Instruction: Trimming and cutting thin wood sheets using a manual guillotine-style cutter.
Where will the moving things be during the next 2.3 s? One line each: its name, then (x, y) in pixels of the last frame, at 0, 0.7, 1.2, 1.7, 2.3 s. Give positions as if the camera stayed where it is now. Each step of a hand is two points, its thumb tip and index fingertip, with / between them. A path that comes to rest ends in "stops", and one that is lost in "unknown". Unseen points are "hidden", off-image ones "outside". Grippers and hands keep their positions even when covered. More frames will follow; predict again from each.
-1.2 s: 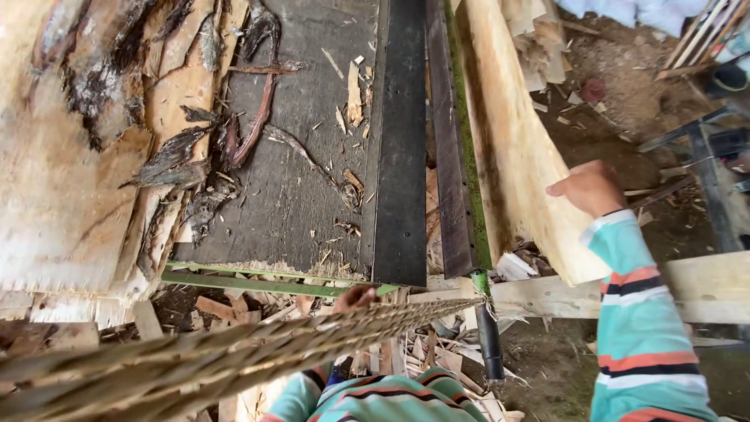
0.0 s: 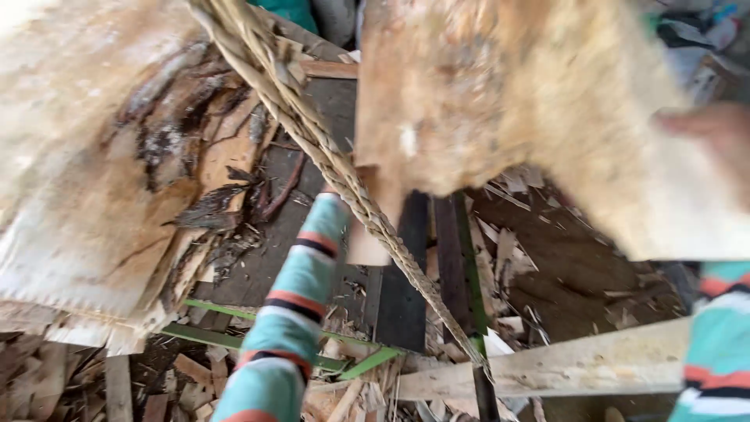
large thin wood veneer sheet: (498, 94) (319, 171) (333, 185) (350, 223) (356, 236)
left hand: (367, 172)/(366, 157) (230, 260)/(232, 258) (391, 313)/(387, 318) (416, 388)/(412, 398) (314, 327)/(320, 328)
right hand: (689, 137)/(680, 135) (527, 293)/(521, 289) (492, 372)/(479, 367) (455, 360)/(444, 363) (442, 384)/(445, 390)

